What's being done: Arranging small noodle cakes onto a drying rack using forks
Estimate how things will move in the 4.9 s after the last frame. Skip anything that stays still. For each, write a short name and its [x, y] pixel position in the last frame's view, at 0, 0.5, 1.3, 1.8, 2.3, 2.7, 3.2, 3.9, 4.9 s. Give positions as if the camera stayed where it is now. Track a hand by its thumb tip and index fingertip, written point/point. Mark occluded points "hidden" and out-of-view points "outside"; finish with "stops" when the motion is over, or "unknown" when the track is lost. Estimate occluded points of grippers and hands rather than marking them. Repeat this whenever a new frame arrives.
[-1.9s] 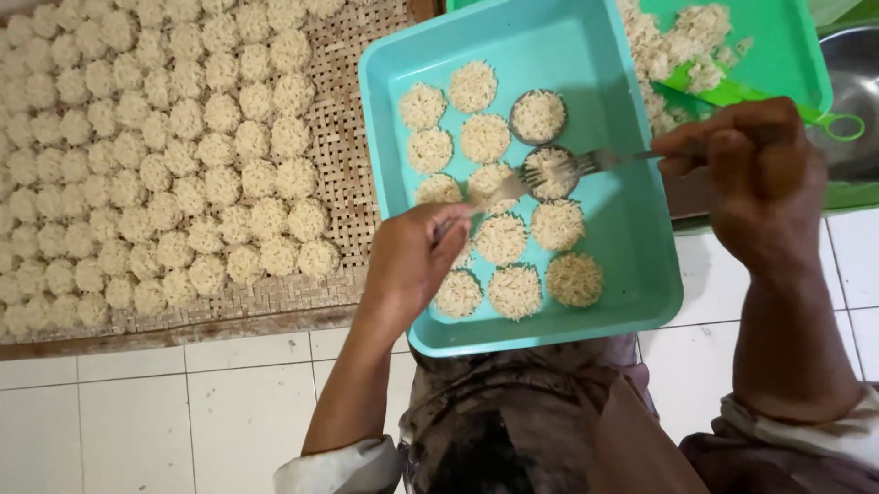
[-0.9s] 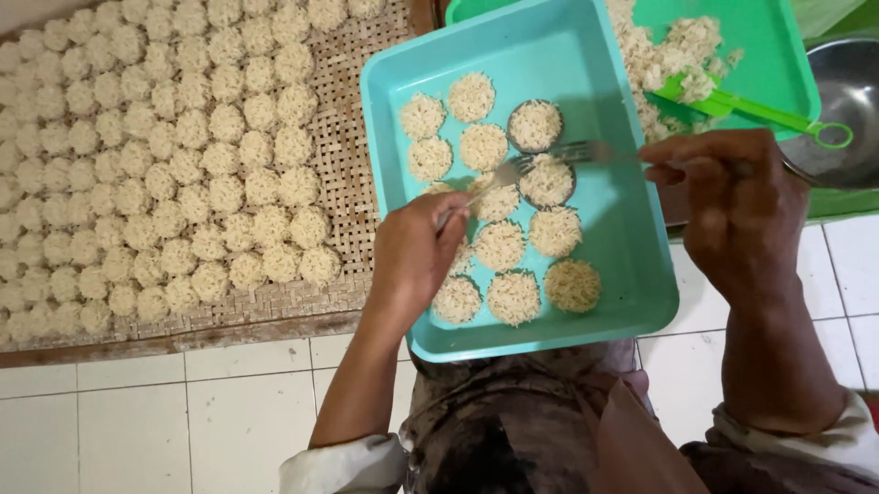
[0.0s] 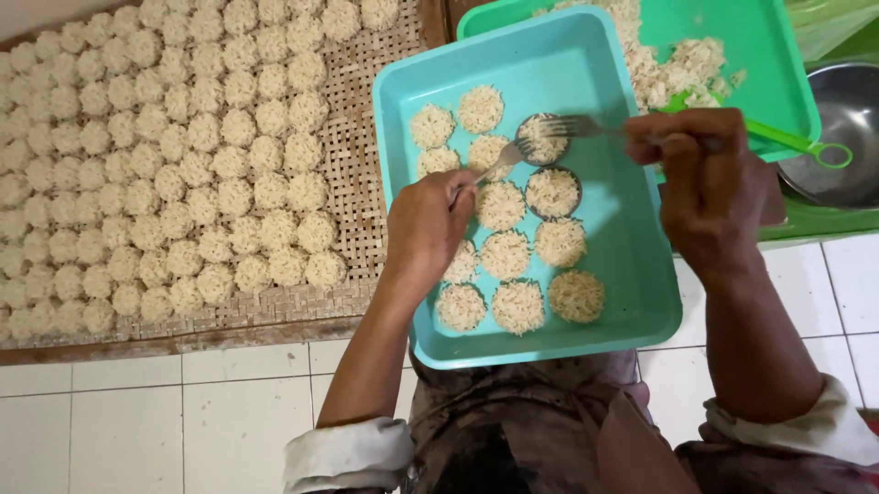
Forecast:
metal fork: [479, 178] [484, 176] [489, 171] [479, 171] [462, 177] [475, 206] [486, 202] [499, 199] [496, 204]
metal fork: [625, 133] [616, 140] [612, 142] [624, 137] [633, 134] [629, 163] [621, 165] [619, 169] [623, 177]
left hand: [472, 187]/[480, 185] [475, 184]/[481, 189] [477, 182]/[488, 173] [470, 180]/[477, 170] [454, 194]/[452, 177] [466, 220]/[471, 208] [475, 212]/[481, 201] [487, 216]/[490, 206] [487, 219]/[489, 206]
right hand: [673, 130]/[678, 126] [654, 137]/[658, 132] [640, 139]/[646, 135] [668, 128]/[671, 124] [702, 127]/[707, 126] [669, 149]/[672, 147] [664, 152]/[662, 153] [648, 168]/[646, 164] [658, 176]/[644, 186]

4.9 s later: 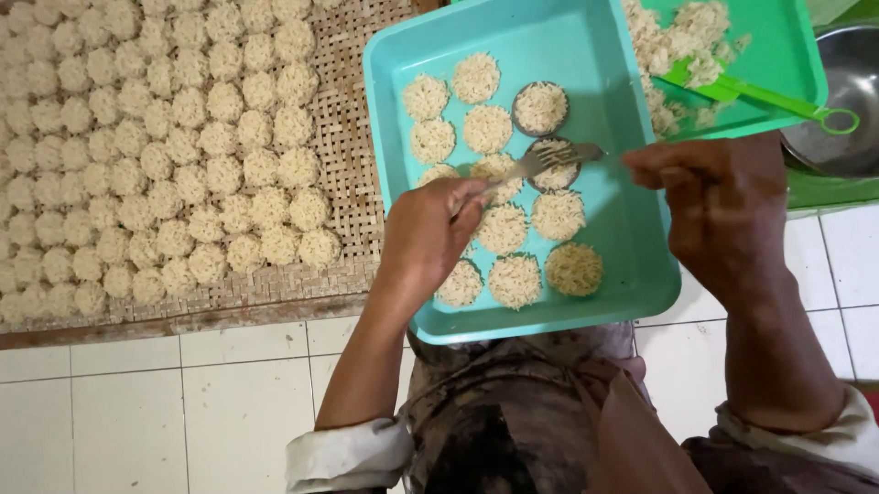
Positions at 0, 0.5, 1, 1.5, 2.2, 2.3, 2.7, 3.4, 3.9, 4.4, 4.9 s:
metal fork: [492, 187] [463, 202] [477, 204] [481, 194] [489, 202] [486, 207] [483, 205] [488, 197] [460, 203] [483, 212] [486, 205]
metal fork: [626, 156] [621, 138] [590, 158] [638, 151] [628, 156] [616, 164] [637, 157] [624, 168] [594, 161] [609, 164] [613, 163]
left hand: [483, 203]/[485, 189] [449, 215]/[450, 210] [466, 221]/[472, 215] [471, 207]/[476, 196] [478, 218]/[483, 206] [473, 221]/[482, 216] [473, 219]/[481, 208] [470, 212]/[478, 200] [447, 217]/[451, 209] [472, 226]/[480, 215] [474, 221]/[480, 211]
right hand: [664, 155]/[649, 166] [661, 137]/[663, 135] [614, 160]/[617, 152] [717, 144]/[721, 136] [682, 144]/[694, 141] [655, 152]/[642, 159] [688, 149]/[689, 145] [676, 161]/[665, 156] [621, 142]/[620, 147] [644, 146]/[654, 138] [660, 152]/[653, 153]

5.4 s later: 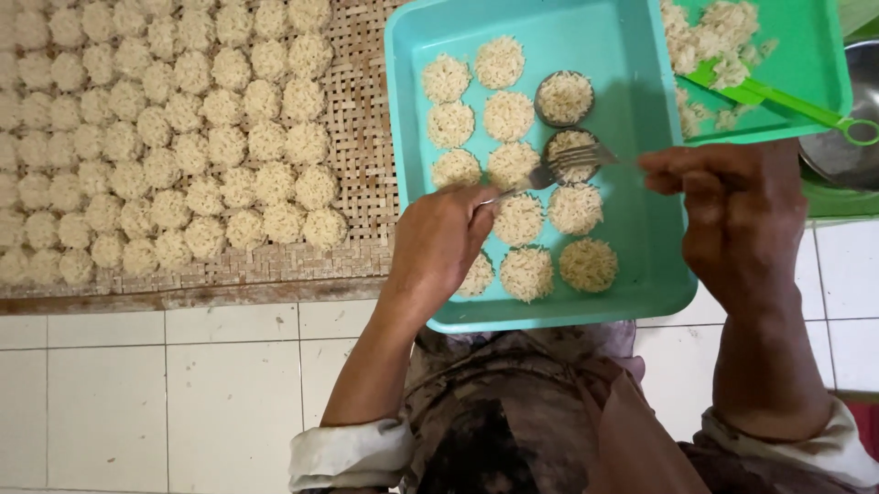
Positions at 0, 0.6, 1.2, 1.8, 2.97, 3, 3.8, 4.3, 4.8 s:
metal fork: [503, 196] [504, 201] [485, 185] [488, 187] [481, 162] [480, 162] [447, 160] [443, 161] [455, 154]
metal fork: [637, 163] [653, 165] [677, 146] [686, 154] [449, 187] [448, 187] [418, 188] [413, 187] [423, 184]
dark ring mold: [564, 99] [564, 99] [564, 99] [564, 99] [564, 99] [564, 99] [583, 98] [574, 88] [572, 36]
left hand: [490, 212]/[493, 206] [493, 213]/[501, 210] [472, 200]/[476, 189] [477, 205]/[479, 194] [458, 189]/[479, 178] [457, 189]/[478, 180] [424, 190]/[440, 176] [424, 186]/[442, 188] [431, 188]/[450, 174]
right hand: [699, 165]/[675, 162] [725, 158]/[730, 153] [739, 141]/[745, 138] [734, 151]/[734, 139] [607, 156]/[591, 110] [606, 157]/[589, 108] [562, 133]/[585, 68] [558, 123]/[583, 57] [579, 21]/outside

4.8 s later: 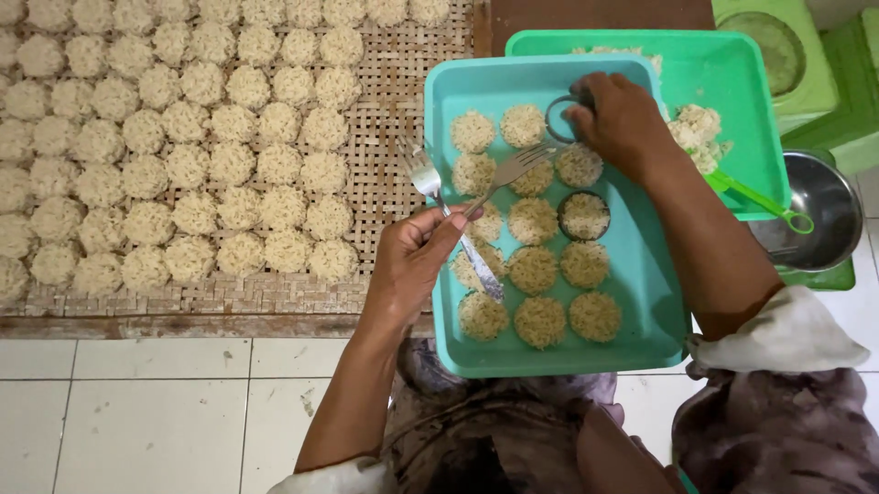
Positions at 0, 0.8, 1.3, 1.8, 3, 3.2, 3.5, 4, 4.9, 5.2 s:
metal fork: [485, 196] [507, 186] [523, 191] [522, 194] [488, 176] [488, 177] [488, 173] [557, 80] [550, 135] [554, 136]
metal fork: [450, 220] [475, 209] [491, 206] [487, 209] [457, 206] [456, 207] [456, 203] [520, 118] [745, 81] [727, 77]
small clump of noodle mixture: hidden hidden hidden [690, 125] [579, 91] [572, 100] stops
left hand: [462, 223]/[474, 214] [486, 212]/[495, 204] [505, 212]/[508, 202] [501, 216]/[505, 203] [467, 203]/[476, 195] [468, 203]/[474, 195] [468, 199]/[476, 195] [530, 116]/[537, 111] [536, 143]/[546, 130] [540, 148]/[553, 132]
right hand: [573, 110]/[581, 90] [726, 93]/[726, 85] [696, 121]/[704, 120] [704, 139]/[698, 117] [604, 85]/[577, 74] [581, 95]/[580, 89] [615, 69]/[593, 48] [583, 147]/[548, 136] [793, 77]/[866, 24] [752, 71]/[765, 57]

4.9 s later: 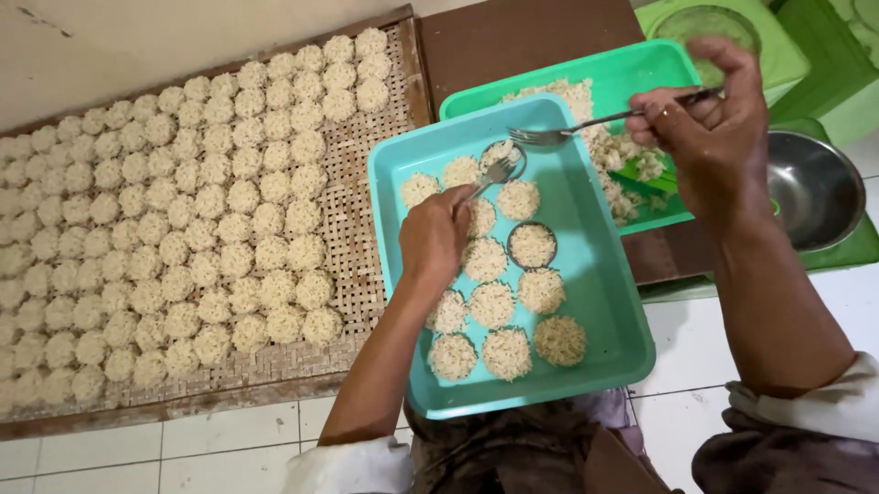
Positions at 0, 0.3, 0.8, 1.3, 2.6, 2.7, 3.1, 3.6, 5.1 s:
metal fork: [475, 193] [474, 195] [452, 190] [452, 187] [470, 196] [470, 198] [450, 193] [463, 182] [466, 186]
metal fork: [615, 117] [600, 116] [569, 134] [567, 148] [562, 143] [562, 144] [551, 139] [563, 148] [549, 148]
left hand: [463, 204]/[472, 190] [463, 209]/[474, 192] [447, 203]/[451, 187] [443, 206]/[454, 189] [463, 203]/[471, 193] [462, 207]/[471, 193] [444, 200]/[450, 189] [457, 196]/[465, 181] [463, 199]/[472, 185]
right hand: [653, 104]/[695, 50] [621, 107]/[624, 94] [592, 129]/[580, 125] [593, 142]/[578, 143] [583, 136]/[574, 135] [585, 137]/[575, 138] [572, 132]/[565, 126] [581, 148]/[559, 149] [564, 147]/[546, 149]

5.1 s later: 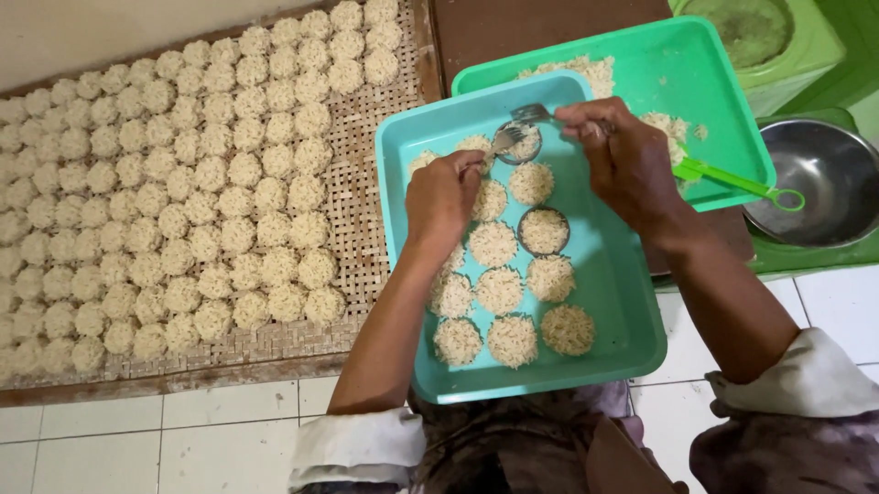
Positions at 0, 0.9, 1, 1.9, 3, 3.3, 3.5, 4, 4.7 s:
metal fork: [481, 159] [473, 156] [474, 156] [437, 162] [467, 165] [464, 170] [464, 167] [445, 159] [447, 165]
metal fork: [570, 119] [575, 121] [576, 122] [551, 130] [584, 116] [584, 119] [584, 117] [561, 133] [557, 118]
left hand: [477, 173]/[486, 159] [463, 168]/[471, 156] [463, 167]/[471, 157] [432, 178]/[441, 164] [459, 173]/[467, 162] [456, 180]/[468, 169] [454, 172]/[463, 164] [443, 166]/[445, 156] [443, 171]/[450, 163]
right hand: [585, 119]/[567, 120] [594, 119]/[590, 115] [599, 119]/[589, 119] [569, 126]/[551, 126] [616, 107]/[606, 104] [615, 108]/[606, 108] [620, 112]/[611, 109] [578, 124]/[569, 128] [578, 104]/[571, 106]

